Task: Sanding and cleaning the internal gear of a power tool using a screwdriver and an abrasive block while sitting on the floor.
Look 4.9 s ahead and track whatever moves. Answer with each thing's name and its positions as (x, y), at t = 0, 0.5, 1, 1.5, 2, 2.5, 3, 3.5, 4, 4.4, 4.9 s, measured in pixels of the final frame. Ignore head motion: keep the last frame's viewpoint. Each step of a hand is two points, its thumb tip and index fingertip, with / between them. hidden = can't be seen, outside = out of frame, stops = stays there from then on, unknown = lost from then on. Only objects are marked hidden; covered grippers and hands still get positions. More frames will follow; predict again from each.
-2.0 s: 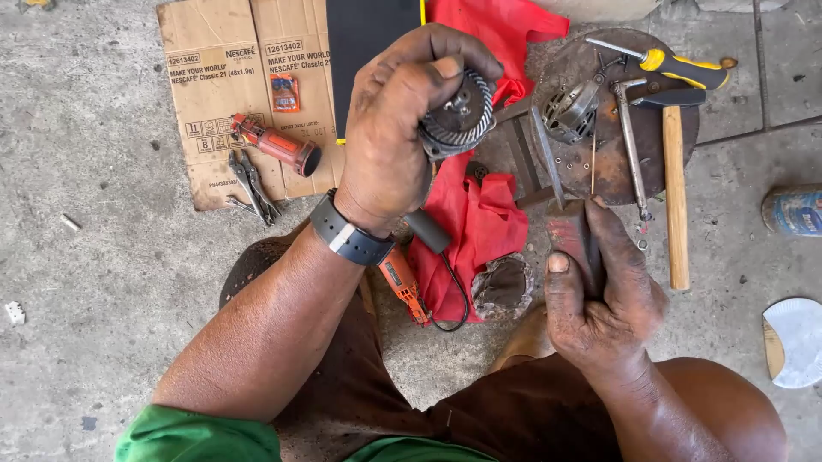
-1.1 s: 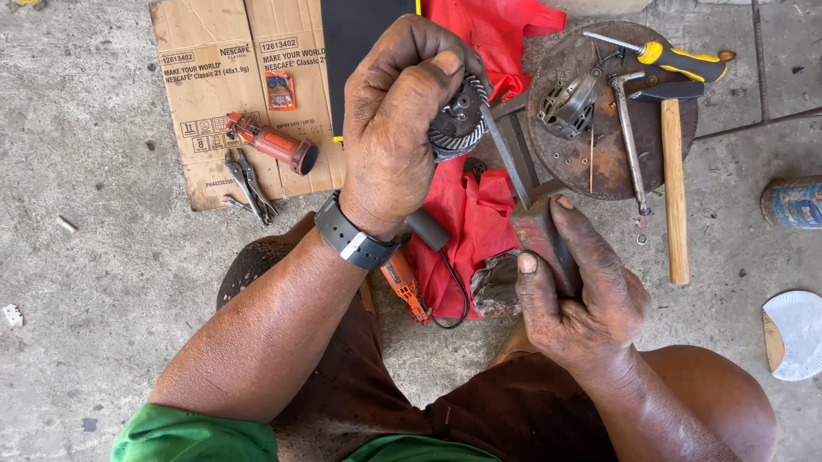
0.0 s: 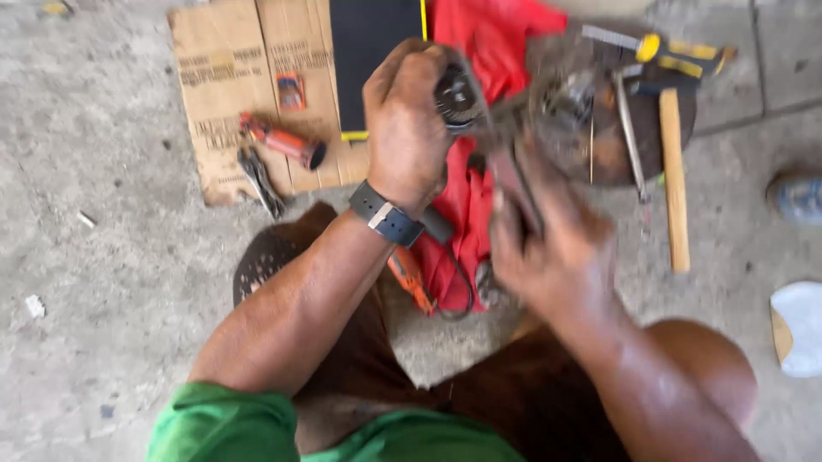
round metal bevel gear assembly: (456, 96) (454, 88) (425, 94) (440, 99) (444, 97) (445, 94) (443, 98) (431, 90) (444, 91) (445, 93) (461, 107)
thin metal file with reddish block handle: (498, 146) (494, 128) (532, 211) (523, 197) (517, 197) (506, 175) (491, 152) (529, 205) (535, 195) (520, 192) (508, 165)
left hand: (427, 57)/(456, 67) (425, 48)/(447, 63) (392, 45)/(436, 54) (423, 57)/(461, 58) (409, 37)/(461, 57) (413, 47)/(448, 44) (409, 48)/(437, 40) (398, 27)/(449, 61) (420, 39)/(475, 51) (416, 44)/(446, 46) (427, 64)/(460, 59)
right hand: (508, 200)/(531, 138) (502, 171)/(525, 109) (533, 253)/(568, 206) (527, 240)/(561, 194) (521, 242)/(551, 195) (513, 214)/(539, 160) (498, 200)/(516, 138) (531, 244)/(563, 199) (538, 238)/(575, 191) (525, 236)/(556, 188) (511, 205)/(538, 152)

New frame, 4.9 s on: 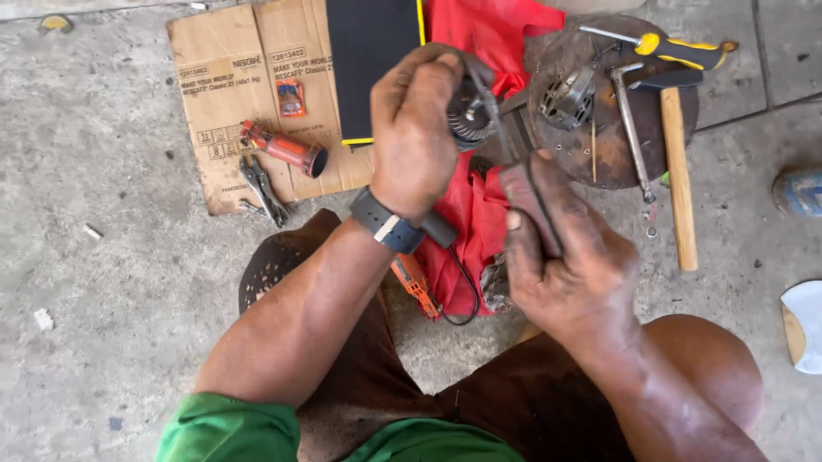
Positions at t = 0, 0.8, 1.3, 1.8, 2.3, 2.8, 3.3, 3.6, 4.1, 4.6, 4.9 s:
round metal bevel gear assembly: (470, 113) (469, 115) (461, 101) (440, 106) (448, 111) (455, 111) (455, 100) (460, 93) (440, 85) (439, 90) (426, 66)
thin metal file with reddish block handle: (516, 171) (507, 155) (503, 139) (540, 221) (534, 209) (528, 207) (522, 204) (507, 160) (494, 159) (488, 152) (485, 211)
left hand: (438, 71)/(470, 66) (443, 74)/(472, 84) (427, 61)/(455, 72) (407, 53)/(453, 58) (421, 58)/(463, 70) (432, 61)/(461, 56) (422, 49)/(470, 58) (426, 50)/(468, 49) (404, 48)/(450, 49) (405, 55)/(448, 55) (380, 34)/(432, 30)
right hand: (518, 211)/(546, 159) (515, 194)/(537, 138) (504, 177)/(530, 119) (542, 262)/(579, 219) (537, 250)/(570, 207) (532, 250)/(562, 202) (527, 249)/(559, 202) (513, 206)/(542, 149) (499, 209)/(524, 148) (502, 202)/(520, 141) (492, 247)/(510, 196)

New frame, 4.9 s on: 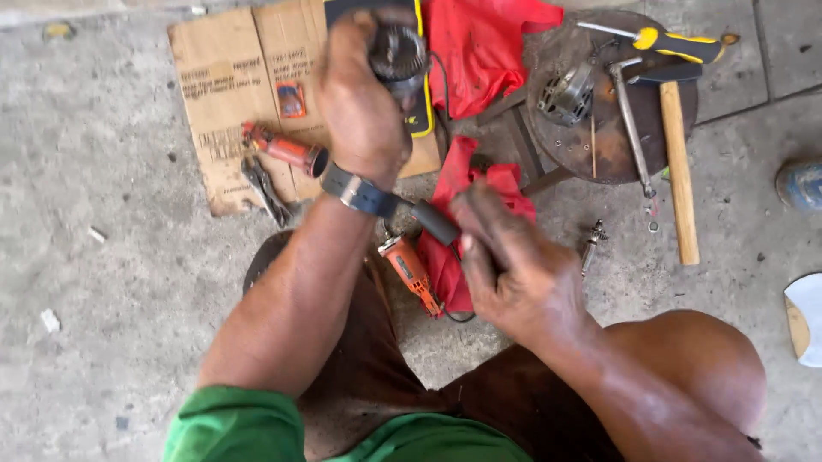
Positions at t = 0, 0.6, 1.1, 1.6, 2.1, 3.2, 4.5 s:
round metal bevel gear assembly: (397, 56) (402, 78) (413, 88) (445, 96) (435, 84) (410, 88) (438, 100)
thin metal file with reddish block handle: (465, 199) (508, 190) (494, 187) (483, 127) (477, 121) (508, 188) (476, 129)
left hand: (348, 25)/(401, 19) (360, 31)/(422, 33) (375, 44)/(410, 38) (410, 54)/(437, 56) (401, 46)/(422, 53) (370, 39)/(419, 48) (408, 57)/(436, 68)
right hand: (474, 235)/(487, 183) (512, 234)/(546, 185) (502, 233)/(529, 182) (488, 172)/(512, 108) (486, 165)/(503, 104) (512, 232)/(545, 184) (486, 183)/(502, 116)

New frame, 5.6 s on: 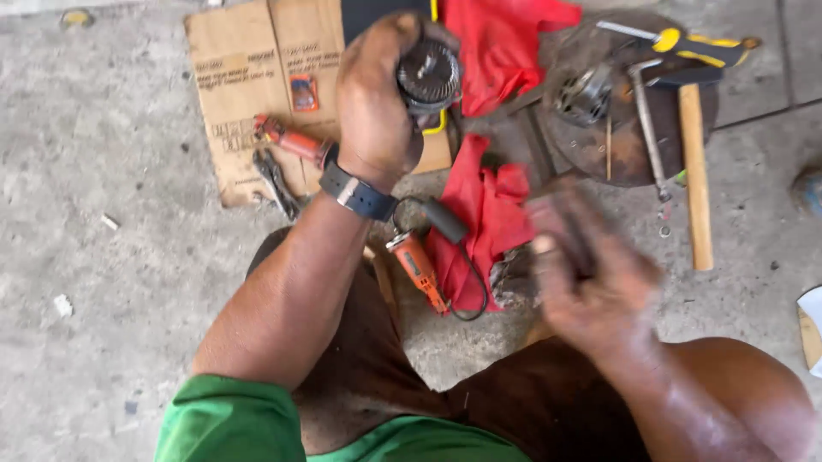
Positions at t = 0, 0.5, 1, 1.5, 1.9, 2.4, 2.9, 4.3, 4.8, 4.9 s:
round metal bevel gear assembly: (428, 77) (429, 95) (423, 89) (423, 88) (424, 87) (446, 107) (431, 98) (421, 96) (428, 99) (457, 122)
thin metal file with reddish block handle: (545, 205) (561, 193) (517, 193) (507, 193) (506, 196) (491, 156) (474, 143) (513, 202) (512, 206) (501, 168)
left hand: (394, 27)/(438, 41) (406, 59)/(455, 53) (392, 39)/(424, 37) (377, 32)/(425, 39) (377, 33)/(421, 36) (409, 66)/(440, 71) (392, 59)/(427, 57) (381, 51)/(422, 49) (388, 52)/(435, 55) (425, 71)/(455, 74)
right hand: (549, 239)/(574, 185) (559, 241)/(599, 187) (520, 247)/(558, 195) (513, 249)/(549, 195) (513, 250)/(545, 196) (495, 207)/(522, 150) (481, 192)/(503, 135) (519, 251)/(552, 200) (520, 256)/(548, 205) (509, 212)/(542, 154)

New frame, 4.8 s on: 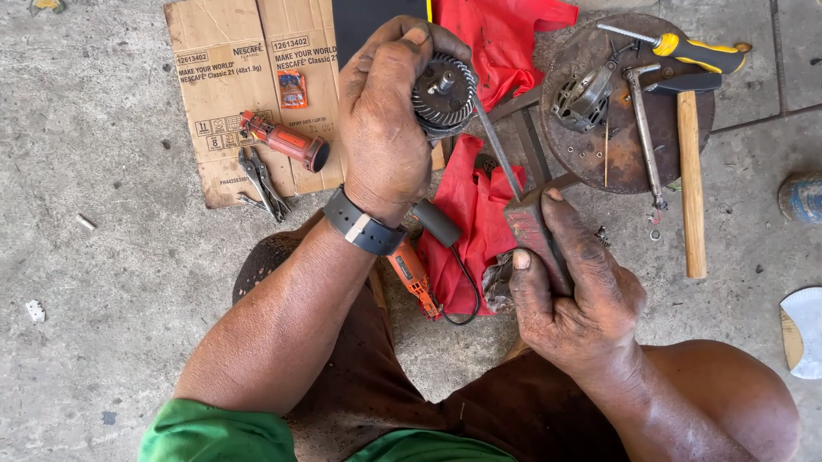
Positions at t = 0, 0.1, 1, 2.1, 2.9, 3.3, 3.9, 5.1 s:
round metal bevel gear assembly: (443, 94) (471, 119) (441, 86) (441, 86) (441, 86) (457, 91) (466, 100) (449, 97)
thin metal file with reddish block handle: (523, 205) (514, 167) (502, 172) (525, 195) (526, 195) (527, 188) (505, 132) (530, 197)
left hand: (404, 44)/(452, 49) (441, 65)/(471, 70) (408, 35)/(449, 41) (403, 22)/(457, 49) (408, 25)/(454, 44) (424, 31)/(469, 49) (435, 57)/(466, 59) (418, 36)/(466, 56)
right hand: (529, 256)/(560, 206) (520, 212)/(558, 153) (509, 221)/(538, 162) (529, 243)/(563, 193) (532, 245)/(564, 193) (528, 228)/(565, 180) (513, 174)/(534, 113) (537, 244)/(568, 197)

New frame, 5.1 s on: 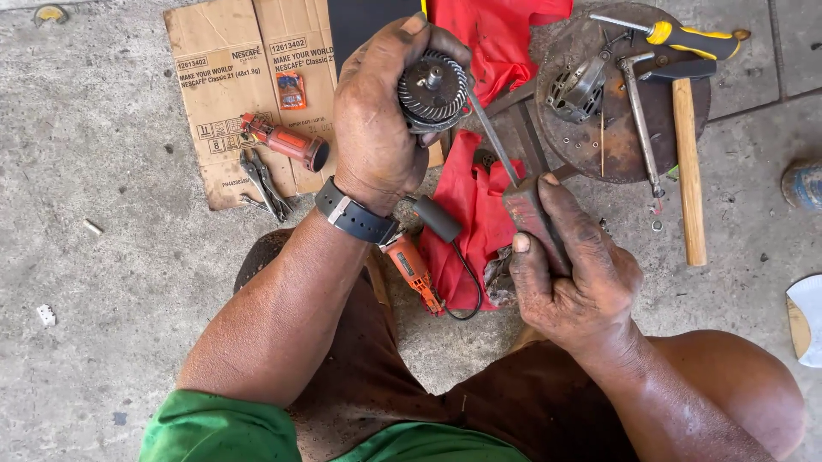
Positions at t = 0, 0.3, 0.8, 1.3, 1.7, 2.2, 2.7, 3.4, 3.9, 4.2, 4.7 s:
round metal bevel gear assembly: (433, 90) (431, 88) (454, 96) (463, 94) (458, 85) (465, 102) (454, 103) (461, 97) (472, 99) (429, 79) (431, 83)
thin metal file with reddish block handle: (520, 190) (519, 190) (505, 139) (509, 127) (499, 126) (534, 149) (519, 160) (513, 154) (512, 142) (529, 196) (519, 187)
left hand: (400, 28)/(449, 48) (398, 25)/(452, 52) (425, 40)/(451, 55) (432, 39)/(451, 71) (420, 24)/(459, 16) (448, 64)/(491, 55) (431, 53)/(482, 46) (425, 48)/(458, 46) (442, 58)/(470, 61) (389, 37)/(434, 39) (392, 40)/(442, 39)
right hand: (528, 237)/(557, 189) (527, 238)/(557, 189) (512, 183)/(541, 127) (521, 175)/(540, 117) (507, 174)/(537, 119) (531, 204)/(576, 146) (521, 211)/(562, 158) (519, 202)/(555, 140) (528, 187)/(545, 127) (538, 244)/(572, 192) (528, 237)/(560, 181)

